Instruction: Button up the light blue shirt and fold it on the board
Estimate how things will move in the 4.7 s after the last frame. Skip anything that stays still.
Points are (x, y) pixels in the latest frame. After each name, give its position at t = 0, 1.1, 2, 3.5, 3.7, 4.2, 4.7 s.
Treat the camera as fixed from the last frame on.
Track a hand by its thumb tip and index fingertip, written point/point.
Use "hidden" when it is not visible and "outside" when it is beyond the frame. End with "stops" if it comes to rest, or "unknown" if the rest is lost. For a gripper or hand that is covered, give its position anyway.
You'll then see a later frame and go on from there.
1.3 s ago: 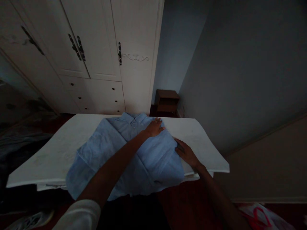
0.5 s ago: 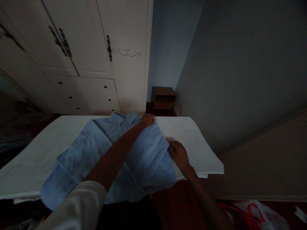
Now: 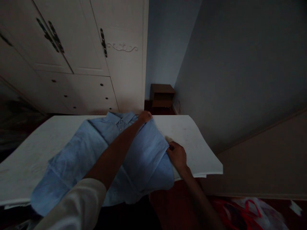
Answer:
light blue shirt: (111, 160) (119, 161) (125, 162) (125, 161) (119, 160) stops
left hand: (152, 117)/(152, 118) (147, 110)/(148, 109) (108, 121)/(110, 119) (84, 116)/(83, 116) (99, 125)/(93, 118) (127, 154)/(126, 143) (72, 203)/(82, 193)
right hand: (167, 146)/(166, 148) (163, 137)/(157, 131) (131, 114)/(132, 112) (143, 118)/(145, 114) (133, 134)/(132, 125) (129, 161)/(132, 147) (127, 192)/(131, 168)

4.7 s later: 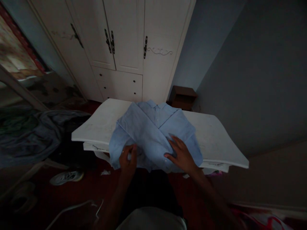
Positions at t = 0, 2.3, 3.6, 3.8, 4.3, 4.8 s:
light blue shirt: (154, 137) (152, 143) (155, 145) (155, 148) stops
left hand: (135, 148)/(137, 146) (125, 186)/(120, 174) unknown
right hand: (165, 154)/(168, 140) (185, 183)/(190, 175) (186, 182)/(185, 181) (193, 181)/(188, 178) (200, 179)/(192, 177) (192, 177)/(177, 172)

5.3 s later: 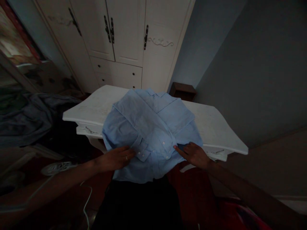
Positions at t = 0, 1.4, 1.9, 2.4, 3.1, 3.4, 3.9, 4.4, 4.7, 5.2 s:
light blue shirt: (152, 133) (151, 137) (151, 150) (150, 153) (149, 152) (152, 139) (156, 110) (152, 116) (151, 115) (150, 119)
left hand: (128, 159)/(135, 159) (125, 164)/(131, 165) unknown
right hand: (184, 151)/(174, 148) (191, 162)/(176, 158) (199, 178)/(182, 174) (204, 173)/(190, 169) (207, 171)/(197, 175) (205, 149)/(196, 151) (192, 109)/(191, 112) unknown

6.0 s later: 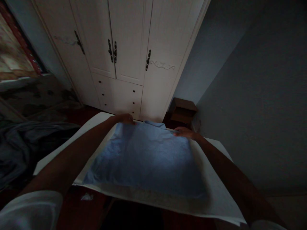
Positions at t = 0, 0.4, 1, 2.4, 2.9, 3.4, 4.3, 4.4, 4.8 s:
light blue shirt: (146, 161) (149, 161) (149, 158) (153, 155) (151, 154) (149, 156) stops
left hand: (137, 123)/(133, 122) (136, 123)/(134, 122) (135, 118)/(131, 121) (140, 129)/(138, 124) (95, 170)/(91, 163) (91, 175)/(87, 173) (156, 172)/(154, 152) (154, 170)/(153, 152) (125, 169)/(126, 152)
right hand: (173, 135)/(173, 132) (174, 128)/(172, 127) (171, 127)/(173, 129) (182, 132)/(181, 131) (197, 162)/(196, 158) (201, 191)/(198, 179) (163, 168)/(165, 152) (166, 166)/(168, 152) (177, 170)/(178, 156)

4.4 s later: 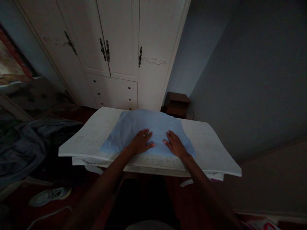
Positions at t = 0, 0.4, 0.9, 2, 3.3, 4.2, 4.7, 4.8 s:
left hand: (155, 145)/(152, 133) (131, 147)/(130, 135) (142, 118)/(141, 113) (148, 117)/(147, 112) (150, 118)/(147, 114) stops
right hand: (164, 142)/(165, 133) (173, 145)/(173, 136) (148, 121)/(151, 116) (157, 118)/(161, 113) (154, 118)/(156, 115) (166, 120)/(172, 117) (167, 119)/(176, 117) (167, 119)/(175, 117)

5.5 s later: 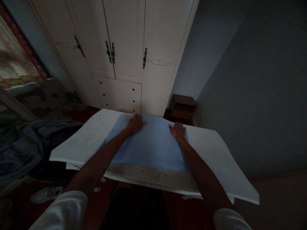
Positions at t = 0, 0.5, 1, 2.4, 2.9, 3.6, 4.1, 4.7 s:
light blue shirt: (149, 143) (149, 143) (146, 143) (150, 142) (151, 142) (152, 140) (159, 141) (162, 140)
left hand: (144, 122)/(140, 115) (110, 137)/(105, 131) (95, 158)/(94, 156) (101, 154)/(101, 151) (104, 149)/(102, 150) (107, 145)/(109, 144) (122, 148)/(126, 143) (125, 155)/(127, 144)
right hand: (170, 125)/(178, 123) (170, 125)/(178, 123) (138, 131)/(138, 124) (115, 132)/(106, 129) (116, 137)/(106, 136) (116, 132)/(111, 130) (121, 126)/(124, 120) (128, 122)/(128, 122)

